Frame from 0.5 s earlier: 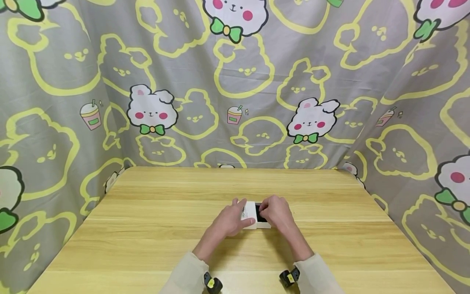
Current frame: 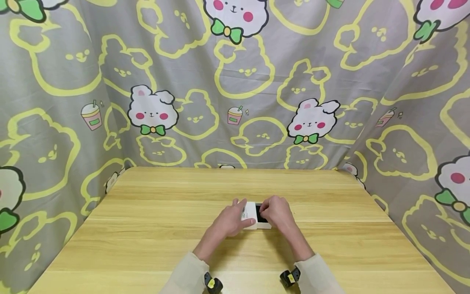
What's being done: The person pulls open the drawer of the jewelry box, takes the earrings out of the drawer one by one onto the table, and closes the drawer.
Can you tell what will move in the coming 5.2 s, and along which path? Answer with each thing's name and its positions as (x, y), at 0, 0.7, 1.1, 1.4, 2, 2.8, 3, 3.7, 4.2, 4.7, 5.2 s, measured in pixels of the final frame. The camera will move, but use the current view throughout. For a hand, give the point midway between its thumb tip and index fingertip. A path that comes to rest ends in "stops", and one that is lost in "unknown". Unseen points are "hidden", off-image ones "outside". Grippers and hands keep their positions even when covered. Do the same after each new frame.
small earring: hidden hidden (261, 212) (261, 212) (262, 210) (264, 206) (265, 205) (268, 205) (271, 205) (276, 203) (281, 203)
right hand: (264, 217) (265, 217) (264, 216) (265, 216) (265, 215) (266, 211) (267, 210) (271, 209) (273, 208) (278, 205) (283, 203)

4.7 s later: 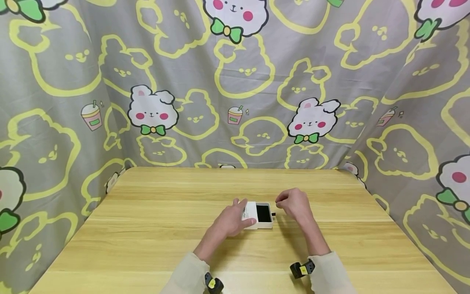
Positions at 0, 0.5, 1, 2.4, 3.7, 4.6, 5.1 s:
small earring: (276, 203) (282, 203) (284, 202) (299, 202) (299, 208) (298, 212) (298, 212)
right hand: (278, 205) (284, 203) (287, 204) (301, 203) (302, 210) stops

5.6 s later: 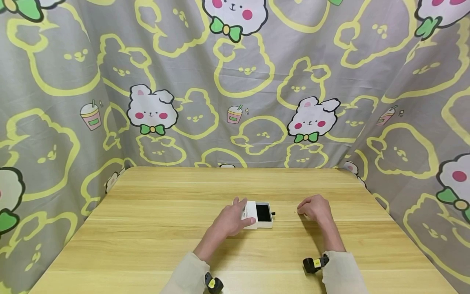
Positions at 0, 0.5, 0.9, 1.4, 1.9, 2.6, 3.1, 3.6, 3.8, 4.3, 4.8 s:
right hand: (301, 212) (301, 212) (302, 212) (302, 210) (301, 207) (293, 202) (289, 201) (279, 203) (276, 204) (272, 208) (271, 211)

